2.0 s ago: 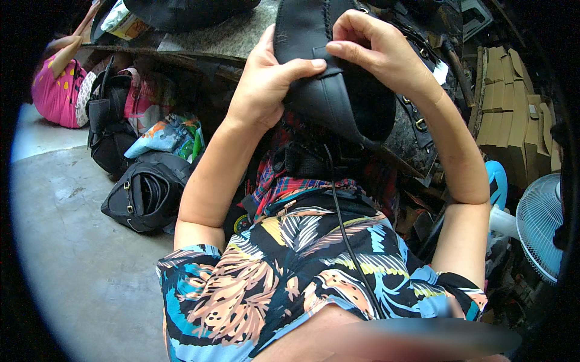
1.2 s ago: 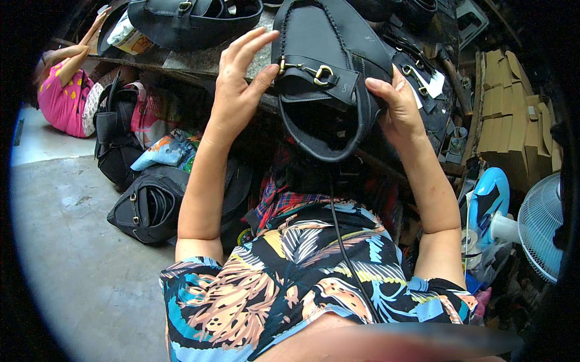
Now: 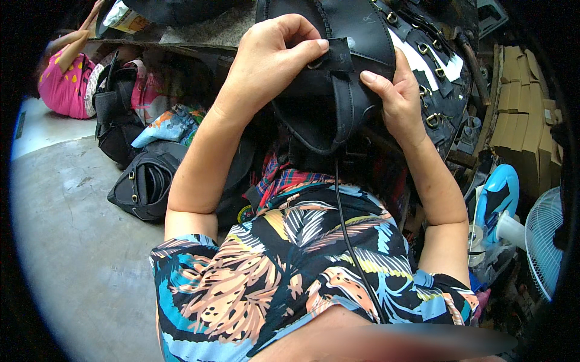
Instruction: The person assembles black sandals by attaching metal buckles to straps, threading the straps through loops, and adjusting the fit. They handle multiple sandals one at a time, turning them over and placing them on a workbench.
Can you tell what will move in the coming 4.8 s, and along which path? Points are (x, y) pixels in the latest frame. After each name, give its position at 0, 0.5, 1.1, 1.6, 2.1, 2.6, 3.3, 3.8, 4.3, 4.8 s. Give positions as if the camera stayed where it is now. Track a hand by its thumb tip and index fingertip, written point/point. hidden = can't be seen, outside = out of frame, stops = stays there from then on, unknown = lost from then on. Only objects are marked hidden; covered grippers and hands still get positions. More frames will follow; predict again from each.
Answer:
left hand: (322, 45)/(313, 46) (329, 53)/(319, 50) (323, 54)/(317, 54) (334, 49)/(325, 44) (334, 49)/(326, 47) (332, 57)/(325, 56) (333, 51)/(321, 44) (337, 54)/(329, 46) (332, 61)/(335, 45) (334, 56)/(334, 42)
right hand: (362, 70)/(364, 46) (363, 80)/(367, 51) (360, 74)/(357, 47) (360, 75)/(362, 44) (360, 78)/(360, 46) (359, 88)/(363, 47) (368, 70)/(357, 46) (371, 51)/(359, 43) (370, 52)/(358, 42) (360, 63)/(354, 50)

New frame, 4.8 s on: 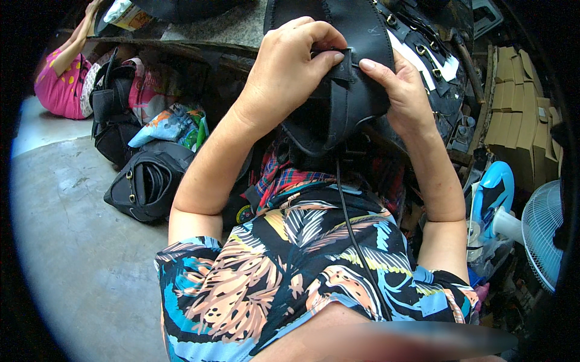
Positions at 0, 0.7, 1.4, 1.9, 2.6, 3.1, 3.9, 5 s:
black leather shoe upper with gold buckle: (340, 69) (339, 79) (341, 70) (342, 75) (320, 60) (320, 64) (312, 62) (330, 65)
left hand: (338, 56)/(338, 42) (342, 64)/(336, 53) (317, 66)/(347, 53) (319, 81)/(344, 67) (272, 51)/(262, 27) (266, 63)/(275, 46) (256, 67)/(260, 35) (273, 58)/(275, 37)
right hand: (362, 62)/(356, 50) (363, 57)/(355, 45) (366, 50)/(358, 37) (352, 63)/(350, 43) (376, 66)/(364, 47) (375, 55)/(362, 43) (370, 75)/(359, 53) (382, 62)/(373, 56)

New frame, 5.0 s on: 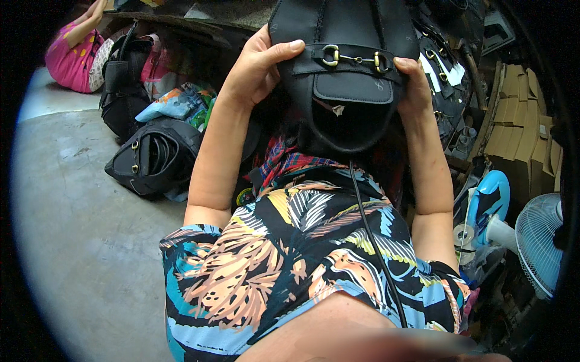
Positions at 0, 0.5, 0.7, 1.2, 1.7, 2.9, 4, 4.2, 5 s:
black leather shoe upper with gold buckle: (349, 59) (361, 54) (360, 55) (361, 50) (353, 58) (337, 51) (364, 68) (363, 72) (353, 65)
left hand: (298, 45)/(300, 26) (318, 53)/(319, 44) (320, 51)/(327, 46) (322, 40)/(328, 35) (311, 50)/(315, 34) (286, 39)/(289, 25) (361, 55)/(376, 44) (357, 51)/(367, 43) (298, 48)/(302, 36)
right hand: (397, 62)/(389, 56) (412, 67)/(386, 54) (409, 71)/(391, 53) (408, 69)/(391, 53) (408, 59)/(389, 47) (398, 57)/(385, 46) (392, 62)/(381, 48) (390, 62)/(381, 48) (426, 67)/(402, 56)

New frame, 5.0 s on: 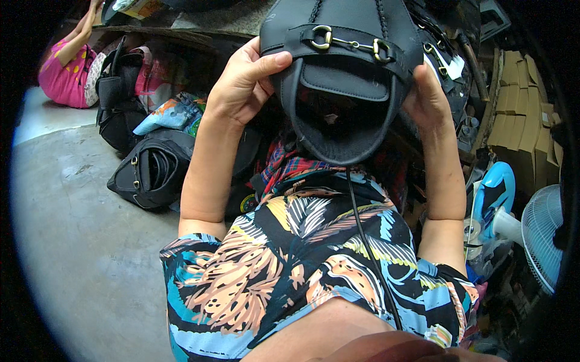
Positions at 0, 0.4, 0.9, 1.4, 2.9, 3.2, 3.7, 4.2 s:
black leather shoe upper with gold buckle: (343, 63) (336, 70) (345, 65) (356, 52) (348, 70) (347, 65) stops
left hand: (285, 51)/(290, 38) (282, 68)/(297, 47) (286, 64)/(300, 38) (302, 55)/(303, 44) (294, 53)/(307, 42) (288, 52)/(307, 32) (297, 47)/(303, 39) (296, 42)/(309, 34)
right hand: (419, 60)/(394, 50) (392, 71)/(383, 63) (405, 68)/(389, 49) (407, 71)/(395, 40) (409, 71)/(381, 43) (405, 70)/(384, 42) (398, 69)/(380, 36) (401, 66)/(379, 43)

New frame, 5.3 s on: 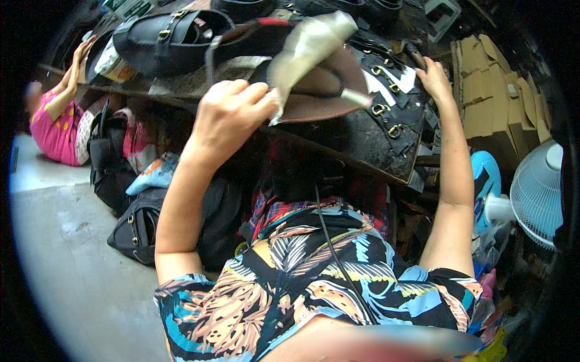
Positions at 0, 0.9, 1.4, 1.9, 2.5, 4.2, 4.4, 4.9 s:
black leather shoe upper with gold buckle: (299, 72) (229, 103) (275, 98) (275, 97) (278, 94) (300, 75) (305, 66) (302, 65)
cobbler's hammer: (417, 58) (320, 56) (300, 71) (286, 59) (301, 61) (308, 42) (285, 98) (269, 81)
left hand: (260, 113)/(265, 101) (203, 138)/(206, 122) (252, 122)/(256, 118) (253, 122)/(255, 118) (255, 121)/(259, 117) (259, 111)/(263, 105) stops
right hand: (419, 67)/(425, 56) (341, 68)/(340, 55) (326, 73)/(319, 50) (321, 67)/(311, 44) (337, 66)/(331, 47) (326, 82)/(320, 54) (317, 100)/(306, 75) (312, 89)/(300, 64)

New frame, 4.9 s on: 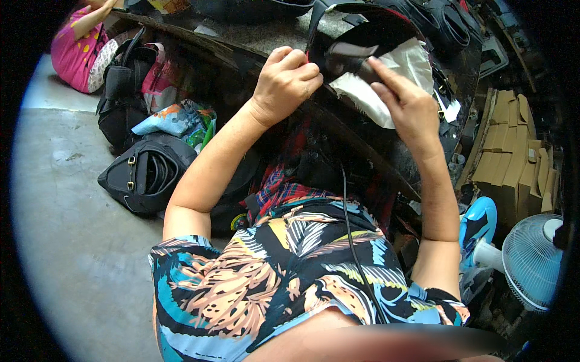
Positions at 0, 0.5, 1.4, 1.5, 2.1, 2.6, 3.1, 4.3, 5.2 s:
black leather shoe upper with gold buckle: (372, 59) (364, 66) (353, 69) (356, 70) (335, 68) (342, 85) (345, 81) (333, 44) (347, 80)
cobbler's hammer: (355, 62) (394, 54) (434, 65) (436, 65) (480, 78) (382, 68) (376, 58) (464, 92) (467, 102)
left hand: (312, 82)/(316, 79) (311, 85)/(313, 82) (313, 88)/(325, 83) (323, 79)/(332, 75) (300, 73)/(311, 65) (309, 93)/(313, 92) (310, 92)/(315, 90) (288, 27)/(292, 17) (299, 71)/(317, 52)
right hand: (376, 85)/(375, 58) (392, 92)/(399, 65) (438, 94)/(443, 72) (441, 93)/(446, 71) (479, 105)/(485, 84) (388, 90)/(390, 66) (391, 81)/(391, 58) (465, 101)/(470, 92) (402, 86)/(392, 59)

